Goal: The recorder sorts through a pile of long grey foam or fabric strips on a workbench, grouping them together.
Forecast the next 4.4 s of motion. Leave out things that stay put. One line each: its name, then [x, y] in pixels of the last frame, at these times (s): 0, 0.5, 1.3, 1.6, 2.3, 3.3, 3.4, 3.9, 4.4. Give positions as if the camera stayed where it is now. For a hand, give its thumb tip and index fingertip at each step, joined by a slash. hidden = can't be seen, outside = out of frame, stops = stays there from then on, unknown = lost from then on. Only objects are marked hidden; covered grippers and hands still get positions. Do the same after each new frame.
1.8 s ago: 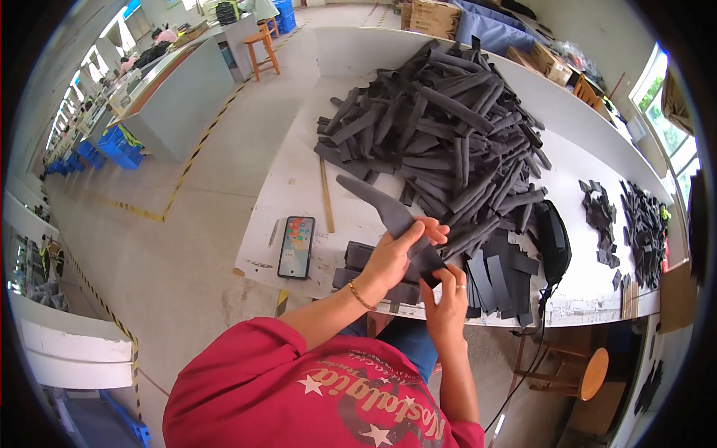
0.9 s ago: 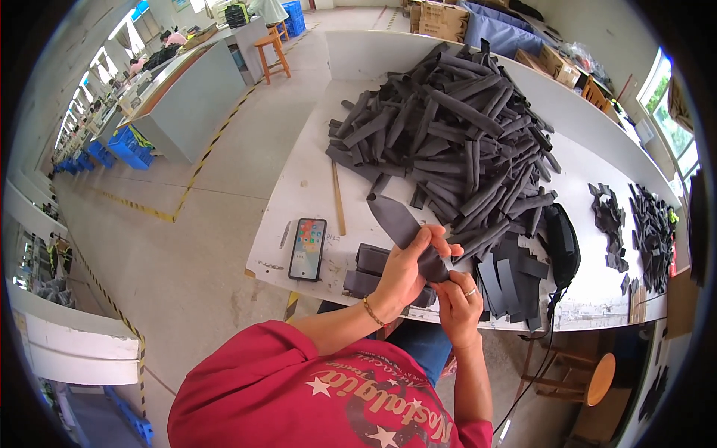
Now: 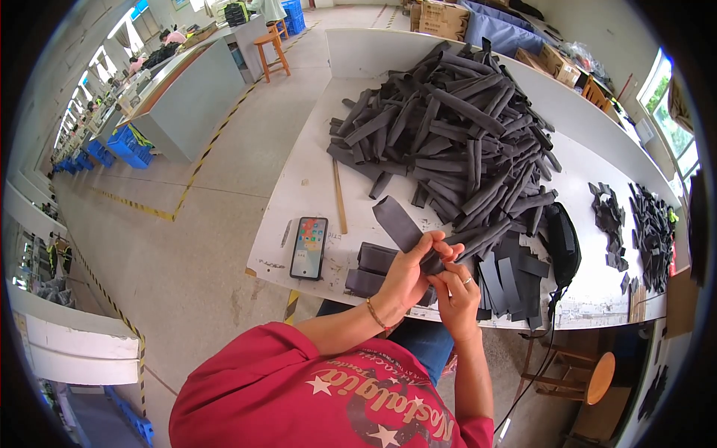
grey fabric sleeve: [408, 235] [399, 224] [387, 287] [384, 286] [407, 292] stops
grey fabric sleeve: hidden hidden hidden hidden [461, 245] [440, 226] [438, 223] stops
flat black insert strip: hidden hidden hidden hidden [498, 276] [491, 278] [492, 278] [476, 276] [477, 290]
left hand: [424, 234]/[440, 237] [405, 213]/[429, 210] [370, 270]/[364, 262] [356, 266]/[350, 261] [475, 240]/[468, 232] [445, 225]/[449, 218] [444, 224]/[449, 217] [437, 217]/[453, 226] [448, 237]/[439, 210]
right hand: [432, 278]/[440, 276] [464, 268]/[456, 265] [428, 288]/[430, 290] [423, 288]/[430, 290] [479, 283]/[492, 278] [488, 272]/[501, 263] [492, 270]/[503, 260] [460, 279]/[477, 272] [465, 296]/[480, 279]

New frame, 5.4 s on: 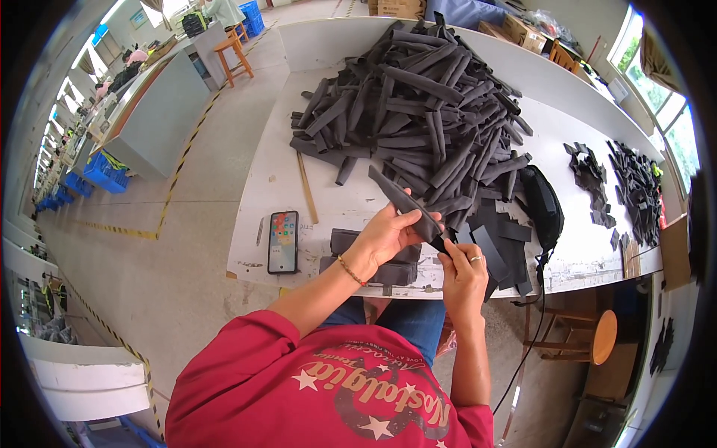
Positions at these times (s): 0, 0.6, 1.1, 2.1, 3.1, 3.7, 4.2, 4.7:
grey fabric sleeve: [407, 205] [410, 207] [404, 203] [364, 186] [350, 177] [367, 198] [368, 203] [371, 205]
flat black insert strip: [459, 261] [460, 262] [459, 259] [411, 245] [397, 237] hidden hidden hidden
left hand: [418, 209]/[416, 192] [418, 210]/[420, 201] [425, 219]/[413, 189] [412, 205]/[426, 214] [385, 182]/[389, 190] [388, 190]/[397, 202] [396, 203]/[412, 216] [371, 176]/[383, 185]
right hand: [443, 257]/[449, 242] [443, 258]/[447, 244] [442, 253]/[453, 233] [407, 250]/[412, 241] [395, 255]/[402, 247] [399, 260]/[406, 251] [402, 253]/[408, 251] [403, 258]/[410, 256]

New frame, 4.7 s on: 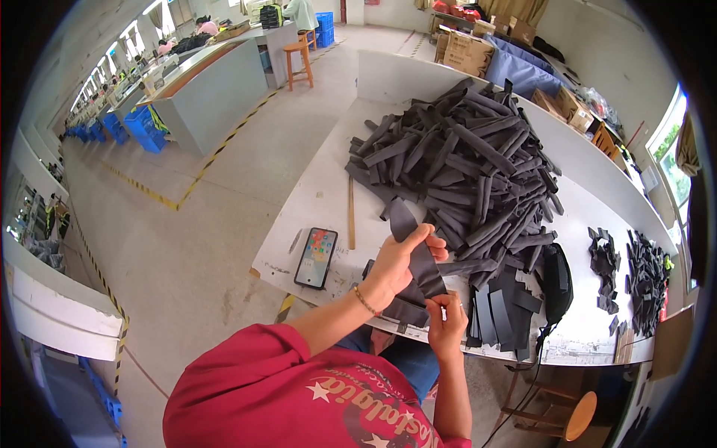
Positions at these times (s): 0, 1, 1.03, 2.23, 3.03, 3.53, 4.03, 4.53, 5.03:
grey fabric sleeve: [417, 249] [419, 256] [418, 256] [417, 249] [412, 270] [416, 290] stops
grey fabric sleeve: hidden hidden hidden hidden hidden hidden [466, 252] [449, 230] [441, 246]
flat black insert strip: hidden hidden hidden hidden hidden hidden [493, 313] [494, 302] [469, 310]
left hand: [427, 223]/[433, 233] [425, 224]/[430, 237] [424, 223]/[429, 237] [402, 217]/[425, 219] [381, 234]/[390, 233] [395, 249]/[396, 243] [458, 257]/[456, 255] [445, 226]/[449, 239] [447, 247]/[447, 232]
right hand: [429, 303]/[436, 302] [428, 307]/[436, 308] [427, 308]/[435, 309] [437, 289]/[444, 293] [452, 280]/[449, 284] [453, 297]/[460, 294] [474, 315]/[480, 313] [490, 308]/[496, 308] [456, 316]/[472, 311]

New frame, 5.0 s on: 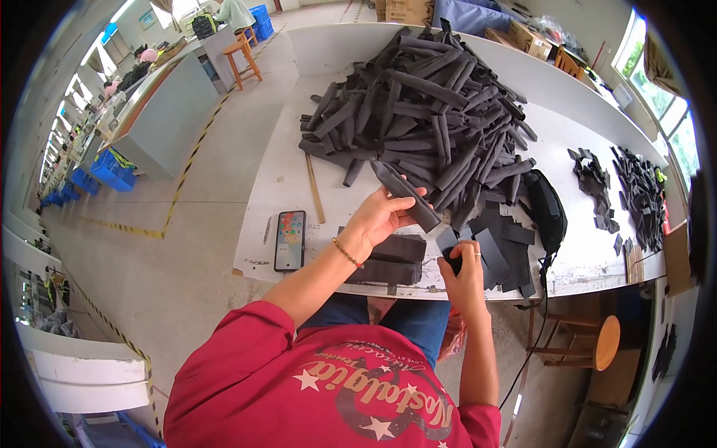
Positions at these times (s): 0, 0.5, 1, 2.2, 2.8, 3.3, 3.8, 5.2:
grey fabric sleeve: [406, 196] [408, 197] [410, 196] [379, 198] [380, 206] [377, 206] [381, 204] [371, 215]
flat black insert strip: [454, 255] [456, 250] [454, 245] [419, 241] hidden hidden hidden hidden
left hand: [411, 195]/[409, 180] [414, 197]/[411, 181] [426, 210]/[414, 179] [413, 213]/[426, 222] [392, 198]/[413, 200] [398, 208]/[417, 212] [400, 205]/[418, 206] [350, 190]/[364, 190]
right hand: [441, 264]/[456, 255] [449, 252]/[453, 242] [444, 246]/[458, 225] [415, 250]/[421, 247] [417, 253]/[424, 252] [415, 255]/[422, 253] [418, 255]/[425, 254] [417, 233]/[418, 237]

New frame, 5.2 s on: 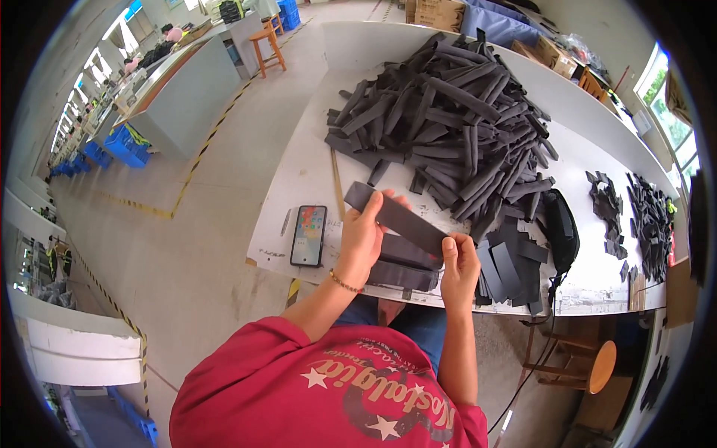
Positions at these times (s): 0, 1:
grey fabric sleeve: [398, 220] [391, 273]
left hand: [380, 193]/[393, 194] [354, 258]/[349, 248]
right hand: [441, 242]/[441, 246] [423, 286]/[442, 273]

